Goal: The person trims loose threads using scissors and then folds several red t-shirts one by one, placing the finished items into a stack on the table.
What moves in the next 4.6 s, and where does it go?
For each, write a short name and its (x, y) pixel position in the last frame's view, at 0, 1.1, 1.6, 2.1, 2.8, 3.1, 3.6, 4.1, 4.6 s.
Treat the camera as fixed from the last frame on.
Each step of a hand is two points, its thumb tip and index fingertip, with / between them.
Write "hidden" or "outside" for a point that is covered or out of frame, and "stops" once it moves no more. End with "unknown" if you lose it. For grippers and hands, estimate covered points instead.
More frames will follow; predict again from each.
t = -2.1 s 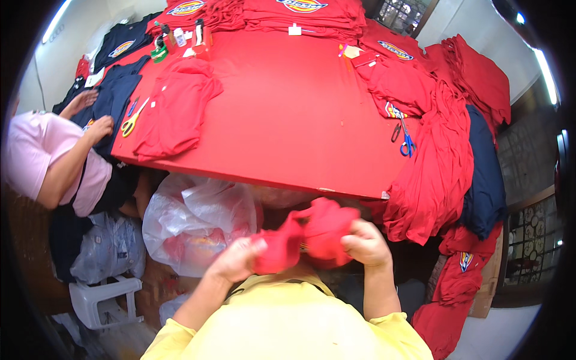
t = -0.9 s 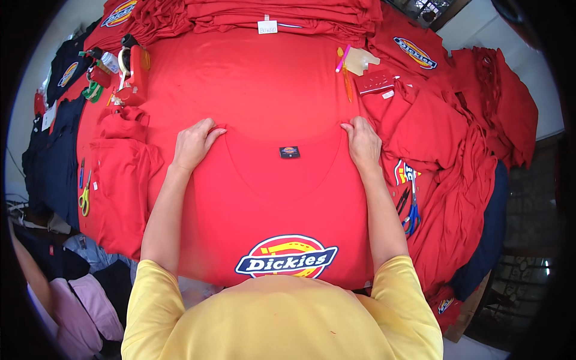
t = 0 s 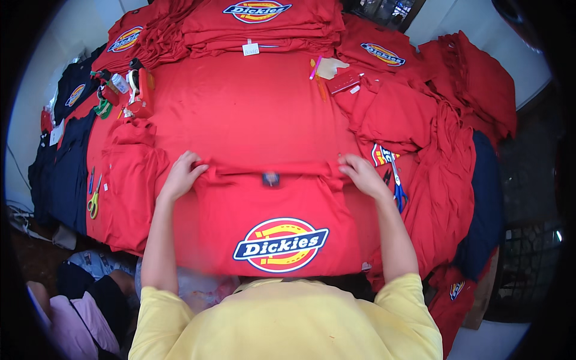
red sleeveless Dickies t-shirt: (277, 223) (278, 194) stops
left hand: (202, 162)/(194, 162) (226, 121)/(218, 120) (226, 128)/(223, 120) (227, 161)/(226, 146) (229, 135)/(229, 119) (223, 134)/(227, 120) (217, 134)/(220, 121) (226, 119)/(221, 117) (221, 120)/(217, 120)
right hand: (342, 166)/(342, 163) (319, 119)/(326, 115) (328, 127)/(324, 117) (322, 183)/(324, 166) (319, 134)/(318, 119) (306, 149)/(312, 125) (327, 138)/(327, 123) (323, 114)/(326, 110) (321, 115)/(324, 111)

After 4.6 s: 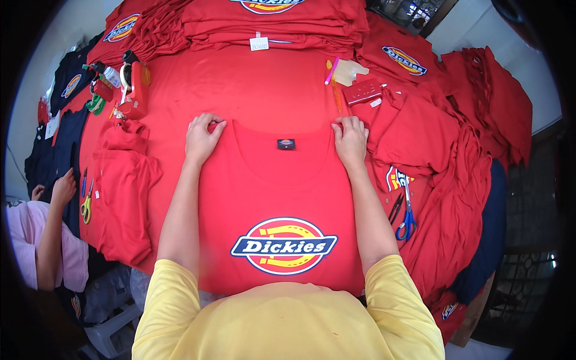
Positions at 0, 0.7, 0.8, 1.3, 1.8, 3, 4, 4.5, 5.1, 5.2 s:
left hand: (223, 124)/(218, 123) (284, 192)/(281, 184) (288, 195)/(284, 187) (293, 191)/(286, 189) (306, 207)/(297, 200) (246, 168)/(246, 161) (225, 124)/(222, 122) (229, 123)/(220, 122) (228, 143)/(227, 124) (220, 148)/(218, 130)
right hand: (335, 125)/(339, 121) (316, 185)/(312, 178) (311, 191)/(310, 182) (305, 201)/(309, 195) (334, 132)/(343, 130) (309, 173)/(306, 156) (339, 126)/(344, 124) (337, 124)/(342, 122) (338, 145)/(333, 129) (348, 149)/(343, 135)

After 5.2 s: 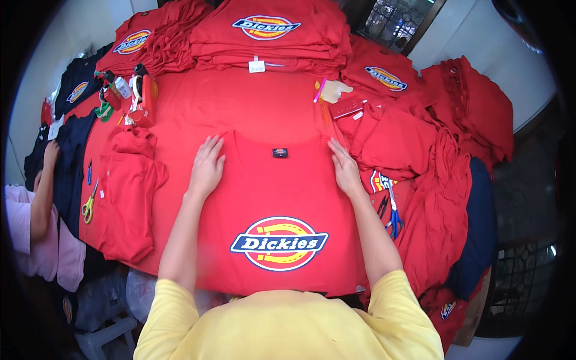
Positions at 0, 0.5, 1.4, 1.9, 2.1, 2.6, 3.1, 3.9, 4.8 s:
red sleeveless Dickies t-shirt: (279, 212) (277, 215) (277, 217) (276, 213) (276, 215) (278, 214) (278, 222) (275, 220) (262, 231)
left hand: (221, 158)/(219, 141) (201, 235)/(192, 222) (226, 149)/(222, 131) (183, 245)/(181, 246) (202, 270)/(193, 270) (204, 269)/(201, 267) (229, 258)/(229, 242) (199, 245)/(196, 244) (172, 255)/(166, 240)
right hand: (335, 159)/(330, 146) (342, 212)/(340, 196) (304, 150)/(320, 130) (329, 209)/(335, 182) (297, 230)/(302, 200) (249, 273)/(240, 263) (269, 252)/(262, 247) (327, 230)/(331, 231) (361, 247)/(362, 244)

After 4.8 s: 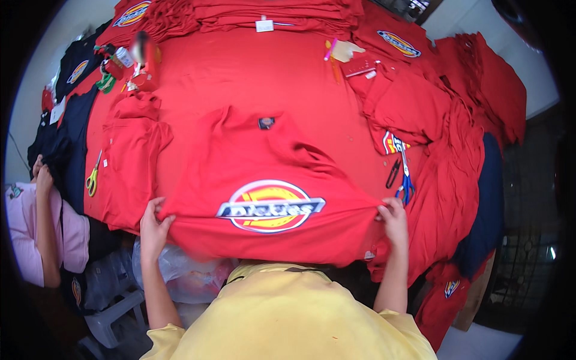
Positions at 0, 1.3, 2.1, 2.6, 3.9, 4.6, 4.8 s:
red sleeveless Dickies t-shirt: (270, 189) (252, 147) (132, 216) outside (255, 157) (257, 134) (259, 145)
left hand: (177, 218)/(171, 203) (260, 230)/(267, 216) unknown
right hand: (372, 211)/(372, 207) (348, 206)/(348, 200) (401, 270)/(391, 263) (505, 115)/(505, 90) (281, 171)/(288, 146) (282, 96)/(285, 78) (286, 93)/(289, 78)

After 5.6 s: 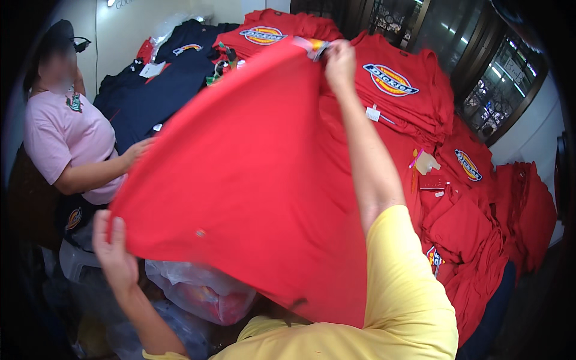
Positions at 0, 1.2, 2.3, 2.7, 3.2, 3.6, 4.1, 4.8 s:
red sleeveless Dickies t-shirt: (252, 180) (314, 221) (318, 216) (316, 228) (319, 236) (331, 236) hidden (365, 253)
left hand: (120, 222)/(121, 219) (262, 253)/(264, 230) (301, 176)/(304, 160) (261, 255)/(267, 240) (298, 312)/(299, 305) (244, 89)/(253, 81) unknown
right hand: (335, 51)/(335, 50) (358, 265)/(366, 248) (346, 175)/(354, 161) (377, 288)/(387, 275) (364, 314)/(362, 308) (303, 320)/(312, 304) unknown

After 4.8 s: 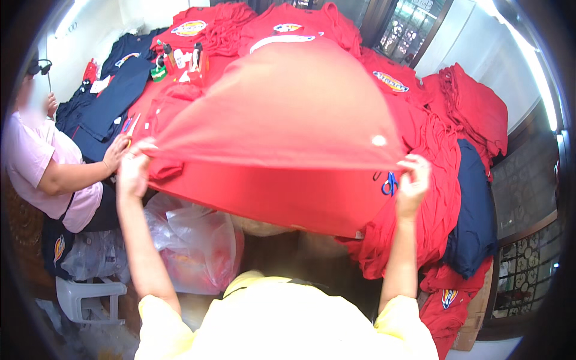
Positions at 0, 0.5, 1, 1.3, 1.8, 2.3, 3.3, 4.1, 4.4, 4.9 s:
red sleeveless Dickies t-shirt: (288, 112) (274, 152) (269, 165) (276, 158) (279, 159) (267, 105) (279, 178) (276, 170) (278, 166) (279, 166)
left hand: (152, 154)/(154, 146) (181, 197)/(182, 193) (179, 223)/(177, 219) (191, 175)/(189, 173) (211, 142)/(211, 140) (166, 48)/(171, 47) (191, 213)/(185, 207) (227, 120)/(234, 125) (218, 113)/(229, 116) (209, 143)/(207, 147)
right hand: (409, 176)/(405, 166) (374, 209)/(369, 206) (363, 236)/(370, 235) (361, 179)/(363, 182) (357, 159)/(358, 157) (416, 83)/(414, 82) (362, 231)/(368, 230) (343, 139)/(320, 151) (349, 125)/(339, 124) (361, 153)/(359, 155)

